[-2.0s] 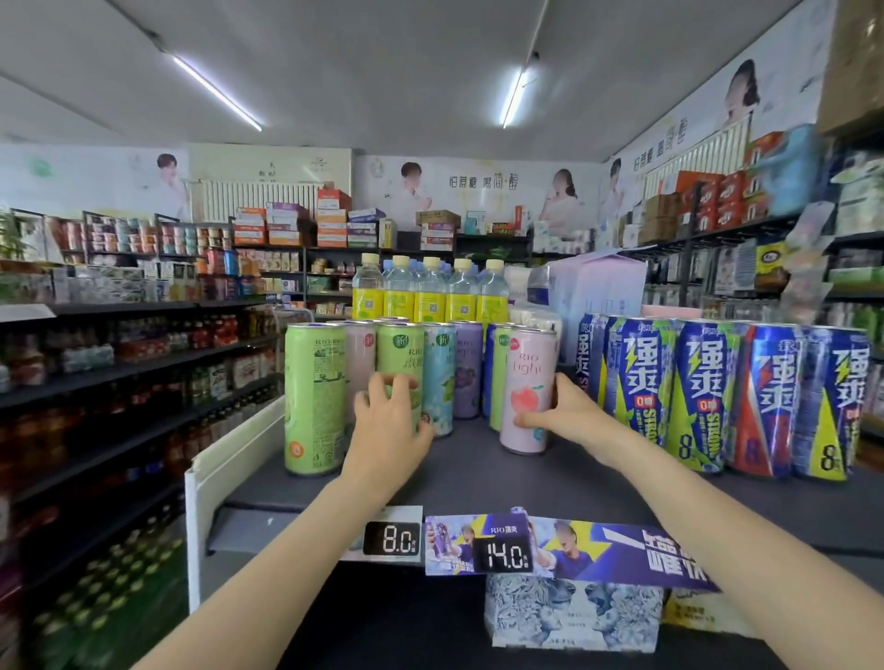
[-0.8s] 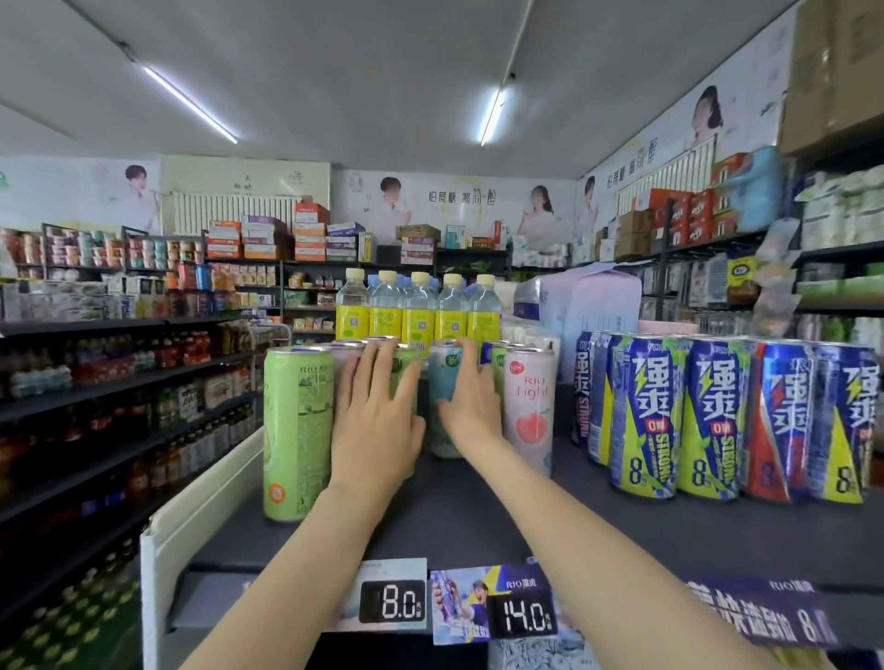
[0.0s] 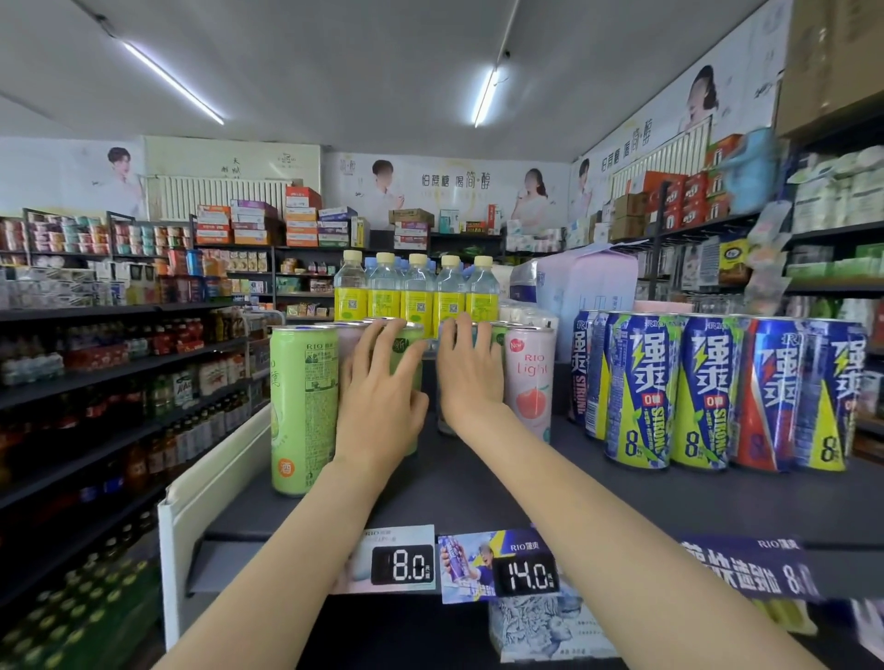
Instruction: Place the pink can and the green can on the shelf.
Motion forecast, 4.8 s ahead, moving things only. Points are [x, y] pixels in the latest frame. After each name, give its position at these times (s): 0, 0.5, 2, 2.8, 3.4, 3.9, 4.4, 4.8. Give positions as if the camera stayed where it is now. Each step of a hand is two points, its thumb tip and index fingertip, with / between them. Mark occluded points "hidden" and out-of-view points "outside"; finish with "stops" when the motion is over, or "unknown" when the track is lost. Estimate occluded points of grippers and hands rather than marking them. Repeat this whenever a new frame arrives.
green RIO can: [402, 387] [422, 394] [475, 390] stops
pale pink peach RIO can: [347, 348] [347, 348] [347, 348] [347, 348] [347, 348] [347, 348] [343, 401] [411, 389]
green fruit-print can: hidden hidden [379, 356] [373, 383] [397, 376] [414, 377] [412, 382] hidden
left hand: [405, 397]/[416, 349] [439, 386]/[425, 346] [450, 401]/[443, 382] [343, 438]/[274, 357] [346, 439]/[292, 376] [342, 442]/[291, 384] [341, 442]/[279, 378] [340, 442]/[277, 378]
right hand: [450, 370]/[455, 309] [500, 405]/[539, 340] [503, 395]/[541, 342] [381, 353]/[352, 322] [402, 323]/[399, 316] [405, 312]/[390, 306] [339, 351]/[352, 329] [400, 345]/[409, 321]

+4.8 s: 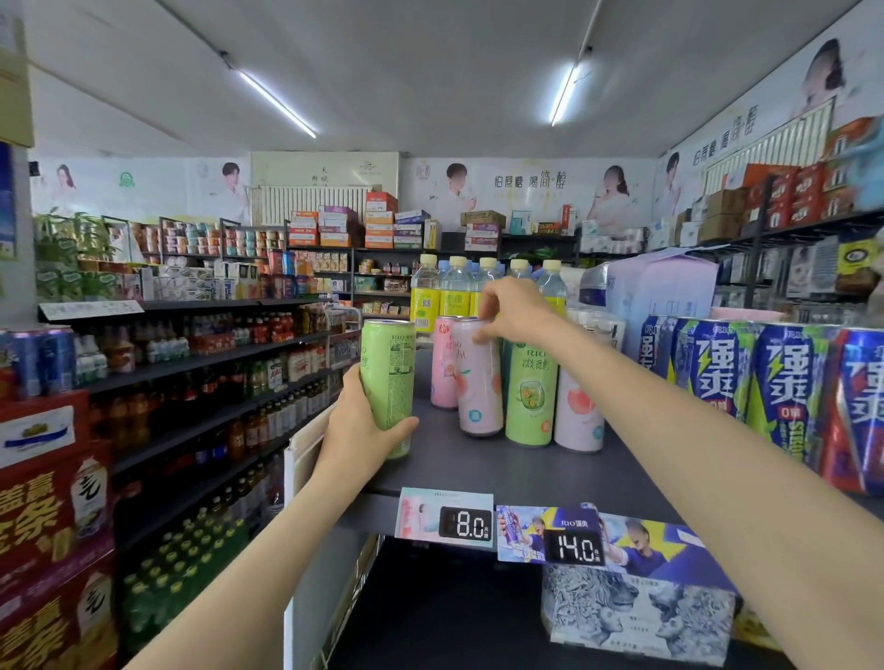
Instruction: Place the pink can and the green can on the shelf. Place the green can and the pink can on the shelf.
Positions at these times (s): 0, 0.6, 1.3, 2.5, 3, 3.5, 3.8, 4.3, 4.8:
green RIO can: [388, 388] [418, 386] [427, 387] [439, 378] [439, 373] [441, 363] [438, 371] stops
bright pink can: [443, 363] [443, 363] [443, 363] [443, 363] [443, 363] [450, 307] [447, 315] hidden hidden
left hand: [415, 419]/[366, 363] [446, 417]/[396, 354] [446, 428]/[412, 360] [460, 405]/[418, 354] [447, 309]/[449, 298] [454, 309]/[457, 298] [462, 318]/[453, 299] [483, 313]/[481, 329] [479, 311]/[480, 327]
right hand: [469, 340]/[478, 319] [472, 356]/[466, 316] [517, 357]/[518, 303] [493, 345]/[491, 310] [466, 296]/[462, 278] [442, 319]/[432, 308] [444, 324]/[438, 316] [474, 315]/[469, 305] [496, 322]/[484, 320]

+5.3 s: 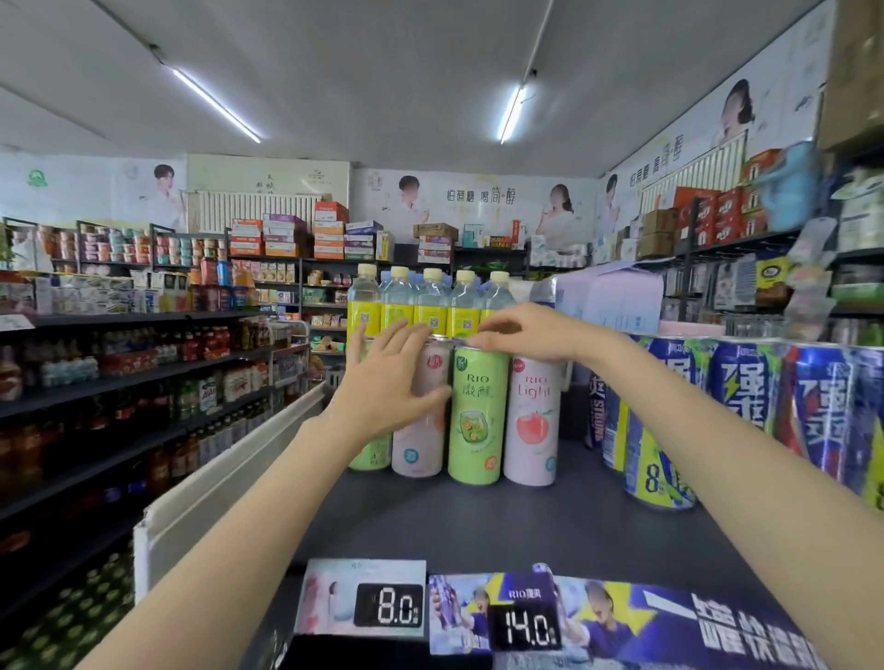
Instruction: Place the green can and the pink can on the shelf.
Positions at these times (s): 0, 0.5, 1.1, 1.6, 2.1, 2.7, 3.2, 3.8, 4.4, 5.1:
left hand: [456, 384]/[432, 325] [451, 412]/[440, 330] [493, 443]/[472, 356] [410, 348]/[424, 334] [439, 356]/[437, 343] [440, 353]/[433, 346] [441, 348]/[429, 343] [433, 370]/[422, 349] [444, 375]/[435, 353] [437, 396]/[434, 346]
right hand: [462, 345]/[471, 339] [471, 395]/[458, 348] [527, 401]/[534, 343] [497, 361]/[492, 343] [503, 359]/[491, 349] [493, 364]/[490, 349] [461, 358]/[464, 343] [493, 362]/[485, 348] [492, 371]/[488, 350] [489, 394]/[494, 351]

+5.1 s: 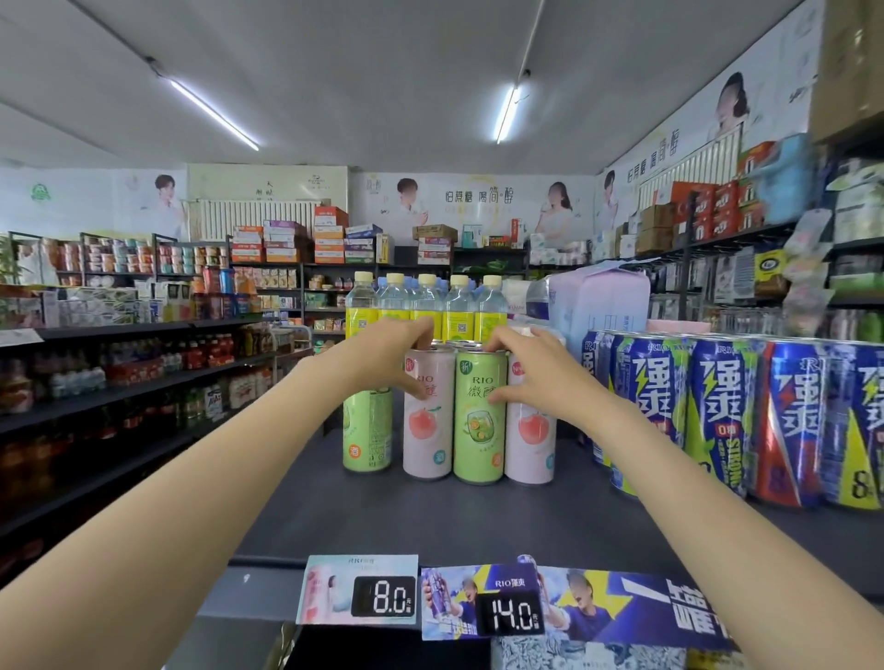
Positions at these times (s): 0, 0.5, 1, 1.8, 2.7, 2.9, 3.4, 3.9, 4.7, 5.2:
green RIO can: [478, 416] [478, 415] [477, 414] [478, 416] [478, 416] [476, 414] [475, 416] [540, 434] [418, 406] [421, 409]
pale pink peach RIO can: [428, 413] [428, 413] [427, 412] [429, 413] [424, 411] [423, 411] [422, 413] [467, 418] [474, 415] [474, 415]
left hand: [430, 396]/[427, 349] [434, 379]/[428, 346] [358, 339]/[364, 340] [388, 393]/[381, 340] [385, 430]/[347, 339] [380, 410]/[338, 336] [443, 353]/[416, 336] [493, 354]/[451, 365] [374, 372]/[372, 340] [391, 443]/[338, 344]
right hand: [480, 394]/[483, 352] [484, 390]/[490, 351] [474, 383]/[477, 347] [409, 361]/[425, 348] [420, 401]/[430, 350] [453, 367]/[460, 335] [457, 358]/[476, 347] [518, 368]/[531, 357] [399, 347]/[422, 338] [427, 418]/[424, 339]

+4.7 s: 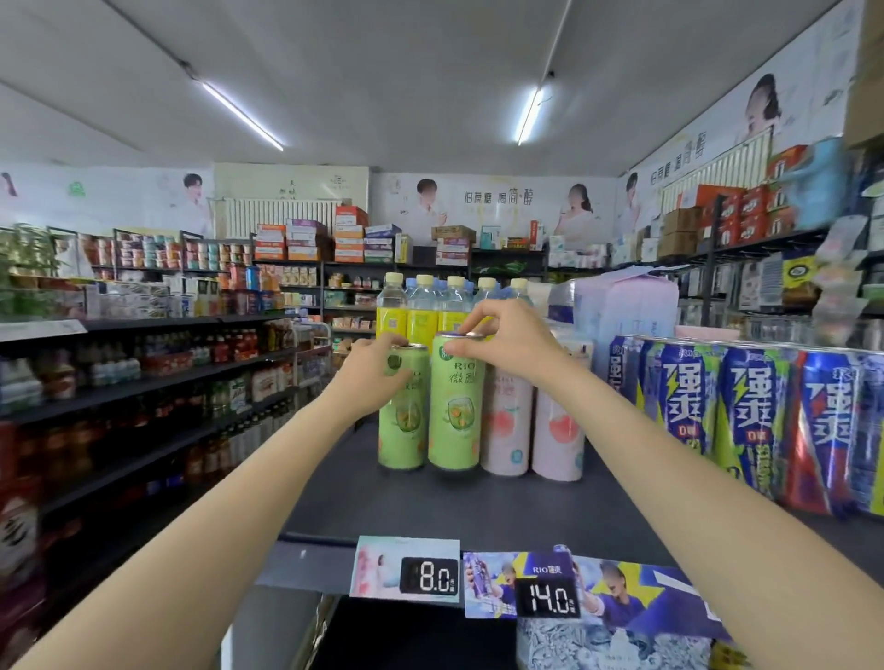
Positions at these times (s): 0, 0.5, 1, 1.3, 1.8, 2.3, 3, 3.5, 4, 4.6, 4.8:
left hand: [409, 370]/[407, 339] [423, 437]/[375, 342] [424, 439]/[380, 344] [424, 438]/[377, 346] [490, 406]/[471, 324] [496, 347]/[508, 340] [507, 374]/[510, 337] [503, 379]/[503, 332] [463, 460]/[497, 405] [461, 442]/[474, 411] [483, 637]/[511, 615]
right hand: [437, 346]/[458, 338] [460, 414]/[457, 339] [455, 409]/[452, 338] [453, 407]/[448, 336] [549, 421]/[577, 370] [535, 443]/[570, 411] [543, 449]/[557, 404] [546, 449]/[555, 401] [544, 453]/[578, 353] [576, 462]/[591, 364] [672, 585]/[704, 500]

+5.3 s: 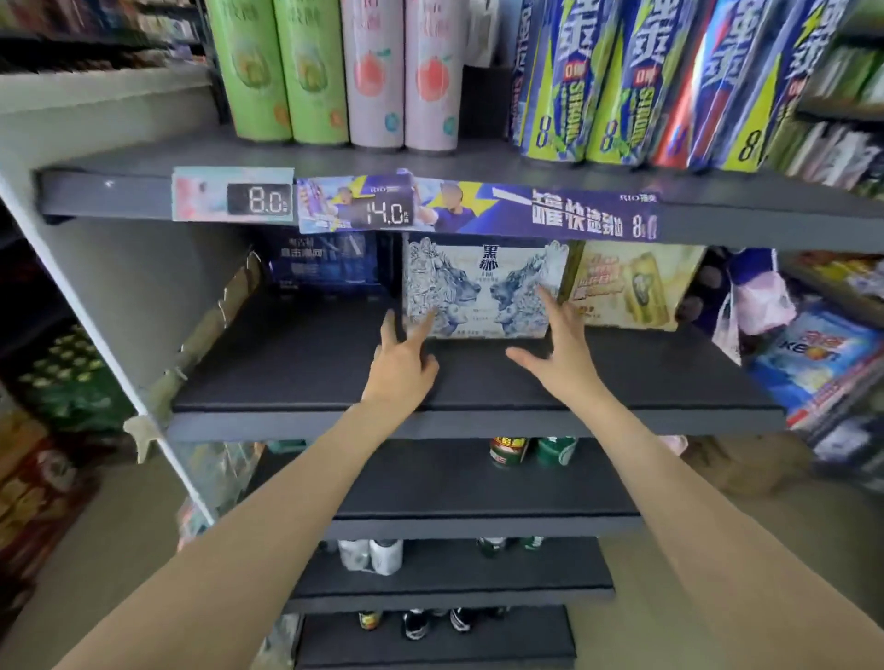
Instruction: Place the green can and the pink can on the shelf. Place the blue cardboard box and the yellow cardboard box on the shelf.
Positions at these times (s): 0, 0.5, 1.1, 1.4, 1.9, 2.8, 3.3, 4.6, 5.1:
blue and white lion-print cardboard box: [483, 287] [483, 278] [477, 271] stops
yellow cardboard box: [631, 285] [631, 285] [631, 285] [636, 283] [635, 280] [633, 275] [629, 275] [642, 296] [628, 312]
left hand: [429, 354]/[433, 300] [447, 340]/[436, 286] [460, 339]/[447, 293] [575, 357]/[568, 304] [593, 338]/[584, 293] [579, 356]/[570, 310] [568, 373]/[553, 330] [615, 350]/[583, 290] [643, 362]/[586, 304]
right hand: [508, 344]/[536, 280] [503, 325]/[517, 272] [573, 335]/[585, 291] [650, 333]/[690, 291] [644, 331]/[657, 290] [650, 349]/[664, 294] [635, 374]/[645, 331] [652, 339]/[666, 308] [648, 357]/[632, 318]

